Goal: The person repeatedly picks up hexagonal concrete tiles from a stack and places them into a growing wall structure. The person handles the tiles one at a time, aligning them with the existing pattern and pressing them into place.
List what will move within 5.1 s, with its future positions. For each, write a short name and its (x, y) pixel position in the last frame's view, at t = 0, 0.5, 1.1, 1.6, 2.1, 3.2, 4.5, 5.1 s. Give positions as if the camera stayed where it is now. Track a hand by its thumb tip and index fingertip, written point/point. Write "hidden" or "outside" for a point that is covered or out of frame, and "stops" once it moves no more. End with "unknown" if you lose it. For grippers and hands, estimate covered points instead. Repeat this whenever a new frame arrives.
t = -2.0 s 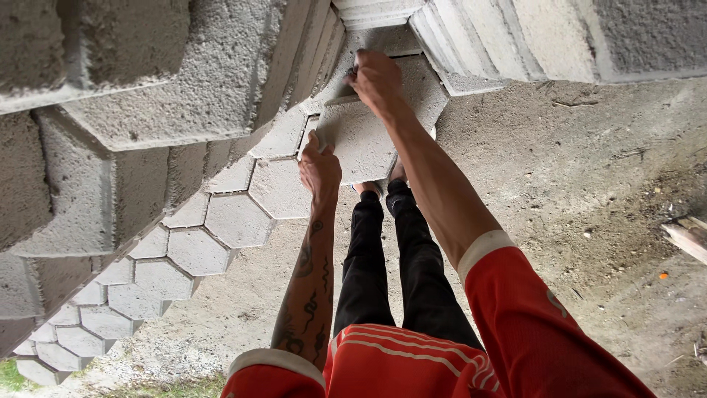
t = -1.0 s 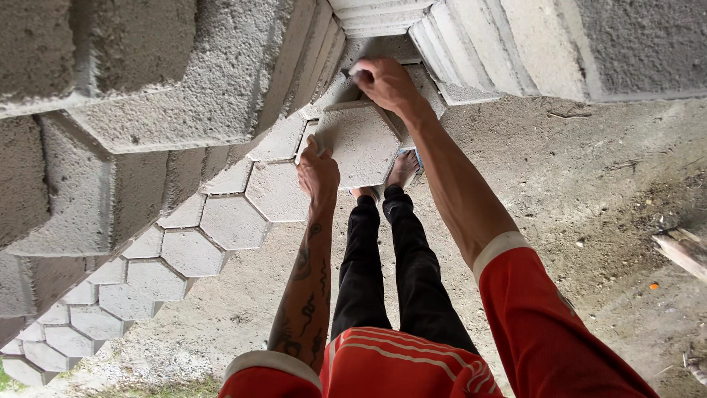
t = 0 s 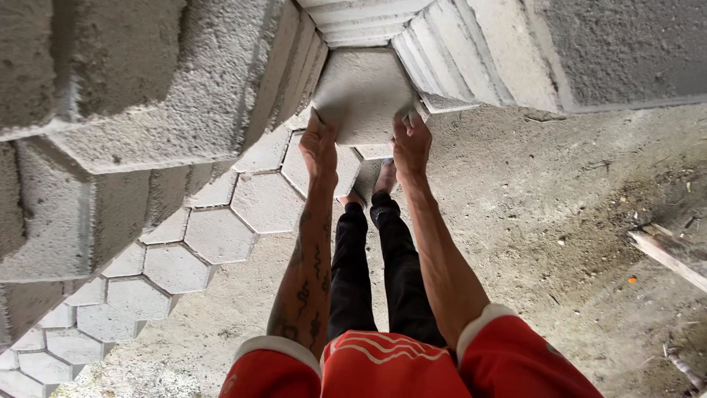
gray hexagonal concrete tile: hidden hidden hidden hidden hidden hidden (394, 250) (375, 118)
left hand: (338, 122)/(320, 106) (329, 124)/(323, 123) (339, 231)/(334, 225) outside unknown
right hand: (398, 116)/(408, 102) (408, 105)/(401, 112) (399, 204)/(403, 192) outside/(388, 346) unknown

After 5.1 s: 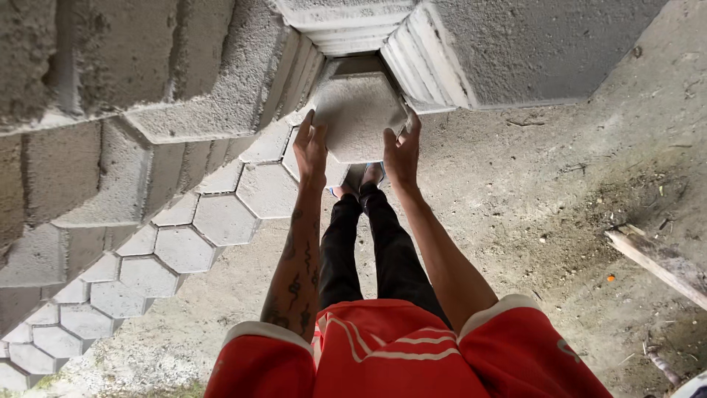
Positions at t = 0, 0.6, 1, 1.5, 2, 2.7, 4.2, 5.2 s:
gray hexagonal concrete tile: (358, 117) (354, 101) (357, 81) stops
left hand: (322, 122)/(312, 109) (322, 123)/(325, 129) (323, 151)/(303, 139) (297, 274)/(297, 255) outside unknown
right hand: (388, 132)/(410, 111) (389, 113)/(383, 114) (395, 133)/(397, 121) (396, 268)/(397, 246) (278, 291)/(286, 201) unknown

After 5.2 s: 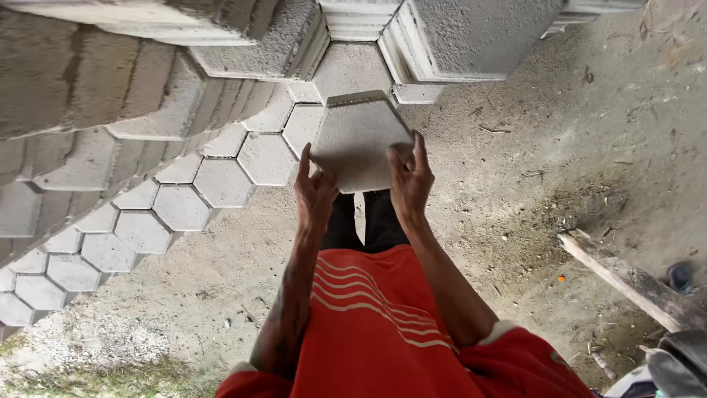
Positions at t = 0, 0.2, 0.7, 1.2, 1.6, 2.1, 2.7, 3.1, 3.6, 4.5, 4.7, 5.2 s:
gray hexagonal concrete tile: (361, 144) (356, 128) (355, 94) (354, 78) (354, 82) (352, 83) (352, 81) (352, 84) stops
gray hexagonal concrete tile: hidden hidden hidden hidden hidden outside outside outside outside outside outside (193, 26)
left hand: (328, 176)/(306, 147) (326, 154)/(312, 122) (323, 106)/(314, 92) (322, 96)/(329, 98) (322, 98)/(321, 92) (319, 99)/(317, 95) (320, 102)/(320, 97) (318, 108)/(318, 104) (288, 114)/(281, 107) (18, 191)/(45, 105) (35, 169)/(35, 102) (85, 198)/(81, 115)
right hand: (390, 150)/(411, 131) (385, 133)/(401, 120) (384, 101)/(400, 96) (386, 91)/(386, 88) (387, 99)/(385, 98) (390, 98)/(387, 98) (387, 97)/(382, 110) (387, 98)/(386, 115) (354, 113)/(393, 96) (164, 80)/(208, 95) (317, 26)/(297, 53) outside

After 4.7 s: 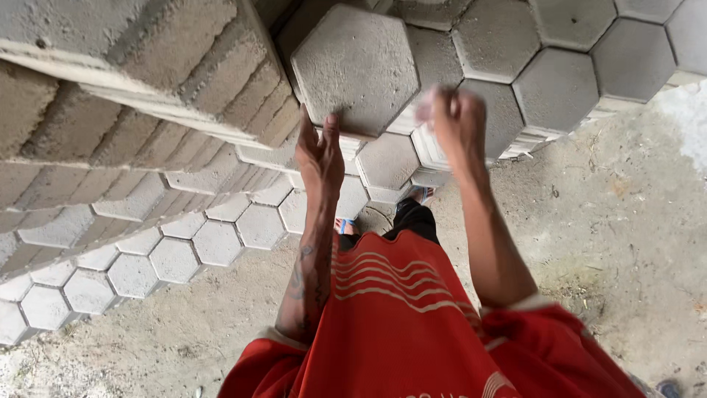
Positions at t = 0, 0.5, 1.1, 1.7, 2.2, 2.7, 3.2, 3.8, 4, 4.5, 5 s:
gray hexagonal concrete tile: (355, 70) (358, 93) (393, 200) (396, 165) (391, 160) (391, 158) (391, 158) (391, 158) (391, 158) (391, 158) hidden
gray hexagonal concrete tile: hidden hidden (315, 77) (315, 77) (315, 77) (315, 77) (330, 60) (348, 87) (346, 86) (350, 121) (401, 183)
left hand: (332, 118)/(301, 106) (324, 140)/(305, 117) (361, 194)/(360, 189) (369, 161)/(359, 157) (367, 161)/(368, 170) (374, 157)/(367, 160) (346, 147)/(350, 135) (333, 132)/(336, 143) (332, 136)/(321, 134) (330, 158)/(332, 147) (375, 171)/(366, 167)
right hand: (440, 89)/(422, 100) (402, 72)/(404, 71) (425, 200)/(433, 192) (424, 177)/(433, 172) (402, 184)/(416, 177) (420, 167)/(424, 174) (397, 61)/(404, 49) (414, 100)/(406, 123) (393, 50)/(395, 57) (388, 98)/(391, 95) (433, 184)/(438, 176)

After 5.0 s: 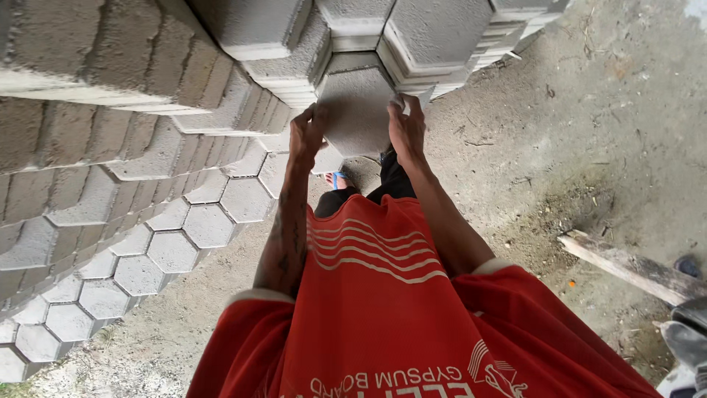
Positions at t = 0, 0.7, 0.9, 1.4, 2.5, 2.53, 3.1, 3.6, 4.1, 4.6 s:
gray hexagonal concrete tile: (358, 112) (358, 94) (357, 78) (357, 74) (314, 91) (314, 91) (314, 91) (314, 91) (314, 91) hidden
gray hexagonal concrete tile: (252, 17) (252, 17) (252, 17) (252, 17) outside outside (277, 31) (287, 45) (363, 120) (363, 79)
left hand: (324, 104)/(317, 103) (327, 110)/(333, 114) (324, 102)/(331, 98) (326, 101)/(329, 98) (254, 107)/(263, 97) (251, 109)/(261, 98) (253, 78)/(232, 82) (260, 80)/(240, 64) (332, 121)/(323, 118) (327, 94)/(333, 100)
right hand: (393, 103)/(399, 92) (392, 105)/(393, 108) (374, 97)/(386, 92) (395, 79)/(392, 97) outside outside outside (309, 16)/outside (386, 110)/(403, 100) (395, 91)/(393, 103)

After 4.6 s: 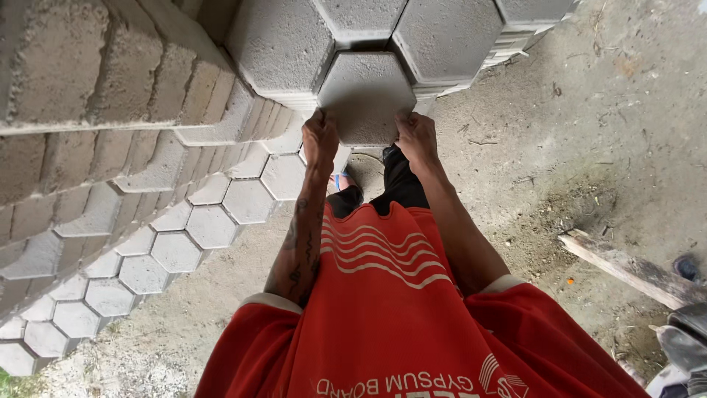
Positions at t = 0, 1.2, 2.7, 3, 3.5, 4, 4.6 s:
left hand: (330, 118)/(336, 123) (345, 151)/(339, 138) outside outside outside outside outside
right hand: (398, 115)/(396, 127) (397, 121)/(397, 121) outside outside unknown

